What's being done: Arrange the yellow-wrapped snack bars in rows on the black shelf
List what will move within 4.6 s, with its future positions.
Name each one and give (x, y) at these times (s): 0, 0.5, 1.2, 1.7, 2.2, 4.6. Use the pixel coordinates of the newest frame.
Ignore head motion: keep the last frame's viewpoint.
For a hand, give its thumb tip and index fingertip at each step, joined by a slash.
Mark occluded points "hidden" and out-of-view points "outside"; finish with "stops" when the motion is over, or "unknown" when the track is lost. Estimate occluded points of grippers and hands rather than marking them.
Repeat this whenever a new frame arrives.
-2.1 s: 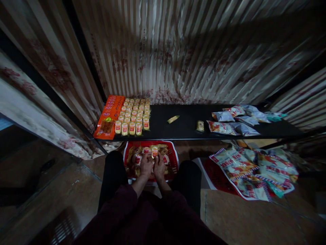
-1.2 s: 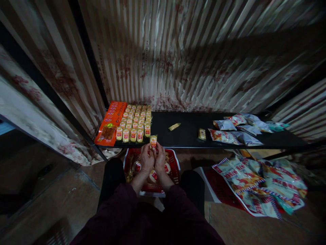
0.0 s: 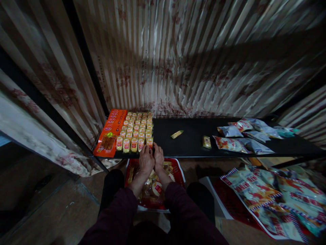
left hand: (150, 151)/(151, 146) (149, 151)/(151, 147) (149, 152)/(150, 144) (148, 151)/(150, 144) (149, 153)/(151, 147) (153, 182)/(153, 174)
right hand: (153, 151)/(153, 143) (152, 150)/(152, 142) (152, 148)/(153, 142) (152, 149)/(152, 142) (154, 152)/(153, 144) (159, 184)/(157, 182)

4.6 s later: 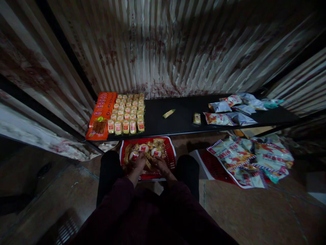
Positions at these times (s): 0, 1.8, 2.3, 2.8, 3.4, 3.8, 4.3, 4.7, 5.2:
yellow-wrapped snack bar: hidden (151, 161) (150, 159) (152, 156) (153, 148) (152, 145) (152, 142) (152, 140) (151, 138)
left hand: (148, 158)/(147, 152) (146, 157)/(145, 158) (148, 158)/(148, 161) (151, 154)/(150, 155) (151, 151)/(150, 150) (151, 147)/(150, 147) (149, 145)/(148, 144) (151, 144)/(150, 145) (153, 142)/(153, 143)
right hand: (152, 159)/(152, 158) (156, 155)/(153, 159) (155, 157)/(154, 158) (155, 154)/(155, 153) (156, 147)/(156, 146) (156, 146)/(155, 142) stops

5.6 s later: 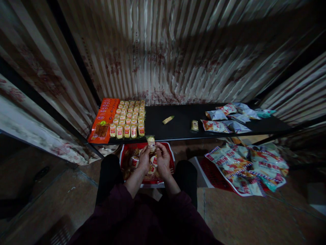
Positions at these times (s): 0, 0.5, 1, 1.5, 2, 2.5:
yellow-wrapped snack bar: (151, 143) (153, 142) (156, 140) (157, 135) (156, 132) (156, 129)
left hand: (152, 146)/(152, 145) (153, 144)/(152, 146) (156, 143)/(156, 144) (157, 139)/(156, 138) (156, 136)/(155, 136) (154, 134)/(154, 131)
right hand: (158, 149)/(156, 144) (159, 148)/(156, 145) (160, 146)/(157, 143) (161, 142)/(158, 137) (157, 138)/(158, 132) (157, 134)/(158, 129)

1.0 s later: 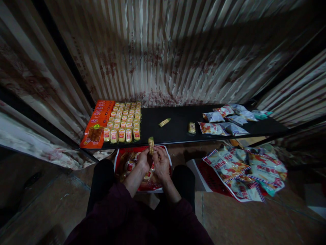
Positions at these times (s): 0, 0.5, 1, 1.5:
yellow-wrapped snack bar: (151, 145) (152, 139) (152, 136) (152, 133)
left hand: (152, 148)/(151, 149) (152, 144)/(151, 142) (151, 141)/(150, 140) (149, 138)/(150, 134)
right hand: (155, 152)/(152, 148) (156, 147)/(153, 141) (153, 143)/(153, 136) (153, 138)/(154, 133)

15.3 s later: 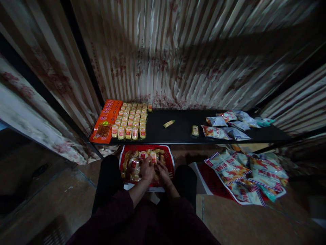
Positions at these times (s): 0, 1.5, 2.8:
yellow-wrapped snack bar: (153, 158) (157, 134) (156, 117)
left hand: (150, 163)/(152, 158) (155, 142)/(156, 135) (156, 123)/(155, 120)
right hand: (156, 164)/(154, 160) (159, 138)/(158, 135) (156, 122)/(156, 121)

